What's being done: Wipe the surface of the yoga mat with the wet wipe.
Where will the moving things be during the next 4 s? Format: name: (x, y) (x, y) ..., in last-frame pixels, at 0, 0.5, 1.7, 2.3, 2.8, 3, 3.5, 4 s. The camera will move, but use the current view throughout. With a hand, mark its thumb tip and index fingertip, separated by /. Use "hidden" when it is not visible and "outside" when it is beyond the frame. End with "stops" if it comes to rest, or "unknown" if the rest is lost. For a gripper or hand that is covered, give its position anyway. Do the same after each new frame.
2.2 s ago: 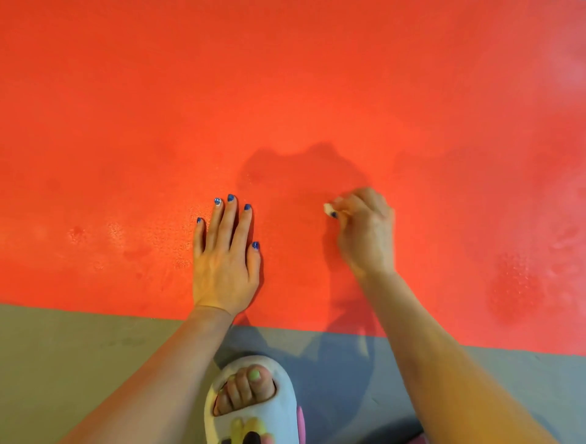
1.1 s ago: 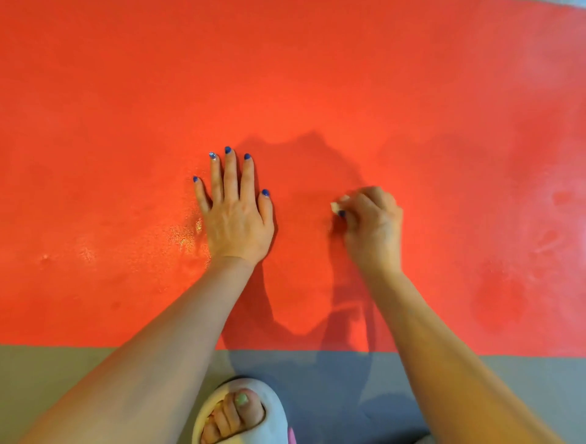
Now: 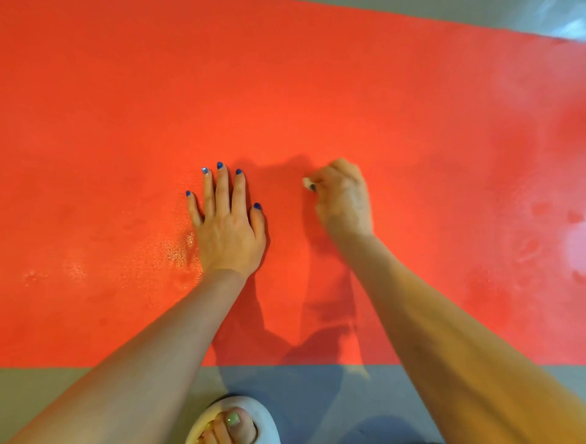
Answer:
small folded white wet wipe: (308, 183) (388, 215) (344, 200) (364, 160) (345, 138) (286, 137) (316, 129) (326, 98)
left hand: (251, 207)/(234, 174) (254, 207)/(239, 172) (271, 165)/(250, 134) stops
right hand: (321, 186)/(317, 189) (405, 206)/(387, 203) (356, 198)/(350, 203) (375, 159)/(372, 163) (359, 144)/(351, 143) (305, 143)/(292, 143) (330, 129)/(322, 132) (340, 99)/(336, 104)

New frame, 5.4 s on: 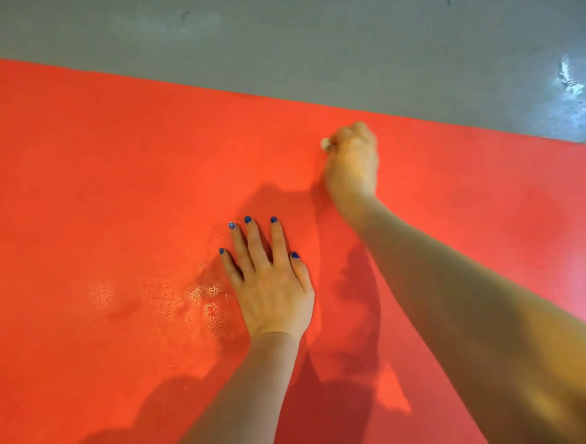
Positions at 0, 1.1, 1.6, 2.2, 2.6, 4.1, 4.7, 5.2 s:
small folded white wet wipe: (326, 144) (443, 133) (456, 141) (372, 195) (413, 197) (426, 213) (420, 218) (396, 301)
left hand: (286, 256)/(268, 222) (325, 268)/(306, 231) stops
right hand: (336, 148)/(329, 152) (459, 138)/(447, 131) (473, 143)/(464, 140) (386, 202)/(375, 204) (428, 205)/(420, 202) (439, 223)/(430, 219) (429, 226)/(423, 228) (411, 297)/(399, 305)

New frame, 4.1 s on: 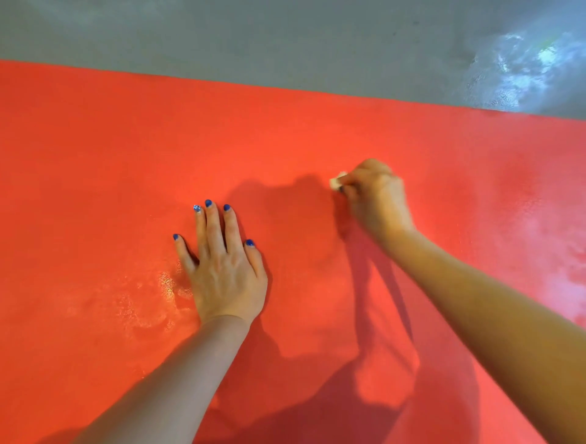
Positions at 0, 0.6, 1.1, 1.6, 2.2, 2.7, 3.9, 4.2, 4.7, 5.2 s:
small folded white wet wipe: (337, 182) (331, 187) (309, 267) (312, 227) (375, 196) (325, 294) (311, 317) (305, 240) (328, 234) (356, 207)
left hand: (243, 244)/(221, 210) (244, 243)/(221, 207) (243, 242)/(222, 208) (245, 242)/(222, 206) (244, 240)/(221, 206) (243, 241)/(222, 207) (264, 294)/(248, 254) stops
right hand: (349, 191)/(341, 187) (339, 194)/(335, 197) (321, 261)/(312, 270) (330, 230)/(318, 230) (385, 204)/(380, 206) (337, 293)/(332, 297) (325, 312)/(314, 314) (320, 236)/(312, 241) (344, 232)/(336, 236) (372, 212)/(366, 212)

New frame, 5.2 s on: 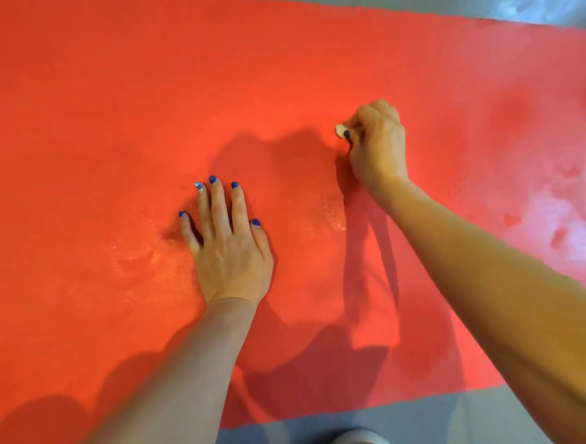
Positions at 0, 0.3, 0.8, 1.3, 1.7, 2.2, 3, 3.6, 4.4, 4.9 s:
small folded white wet wipe: (341, 131) (376, 206) (389, 220) (369, 225) (346, 231) (336, 260) (302, 230) (314, 255) (278, 307) (270, 338)
left hand: (247, 223)/(228, 186) (250, 222)/(229, 186) (249, 222)/(228, 185) (249, 222)/(228, 186) (249, 222)/(228, 186) (249, 221)/(230, 185) (225, 283)/(209, 242) stops
right hand: (357, 136)/(351, 136) (390, 207)/(381, 208) (404, 222)/(395, 223) (381, 226)/(373, 231) (357, 230)/(351, 236) (349, 252)/(342, 261) (319, 231)/(306, 234) (333, 262)/(325, 260) (296, 303)/(282, 309) (285, 333)/(275, 340)

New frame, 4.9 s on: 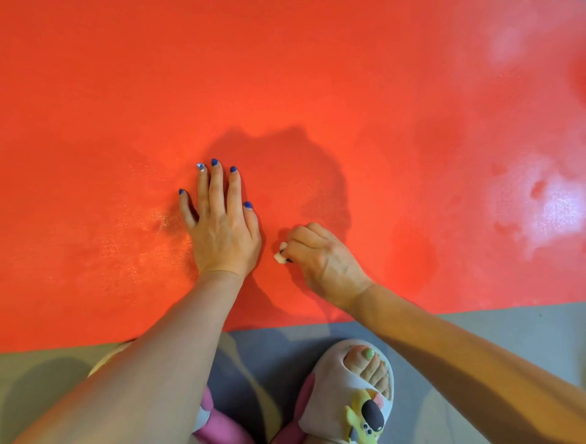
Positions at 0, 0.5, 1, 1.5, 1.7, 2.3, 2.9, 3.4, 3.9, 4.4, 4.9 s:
small folded white wet wipe: (280, 255) (291, 282) (294, 294) (297, 306) (350, 300) (326, 275) (370, 149) (392, 206) (350, 248) (334, 282) (332, 305)
left hand: (240, 206)/(227, 170) (241, 205)/(227, 170) (241, 205)/(228, 170) (241, 204)/(227, 170) (242, 204)/(228, 170) (275, 220)/(260, 184) stops
right hand: (294, 252)/(285, 258) (296, 273)/(295, 280) (302, 287)/(300, 296) (313, 296)/(304, 310) (358, 288)/(350, 299) (334, 267)/(328, 270) (386, 152)/(379, 151) (404, 214)/(396, 213) (360, 255)/(349, 254) (345, 281)/(338, 284) (348, 296)/(335, 304)

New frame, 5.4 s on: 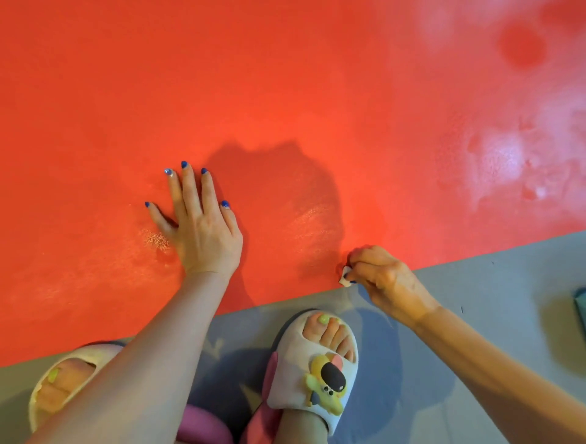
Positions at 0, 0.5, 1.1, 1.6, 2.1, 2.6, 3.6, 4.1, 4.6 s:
small folded white wet wipe: (345, 278) (334, 246) (358, 256) (363, 236) outside outside (582, 306) (383, 251) (345, 265)
left hand: (219, 206)/(200, 173) (260, 221)/(245, 186) (259, 223)/(245, 188) (261, 223)/(250, 190) (272, 291)/(267, 241) (300, 332)/(303, 291) (336, 316)/(322, 278) (297, 214)/(277, 188) (289, 190)/(255, 163)
right hand: (353, 266)/(350, 278) (342, 237)/(337, 244) (370, 248)/(362, 255) (376, 232)/(366, 234) unknown

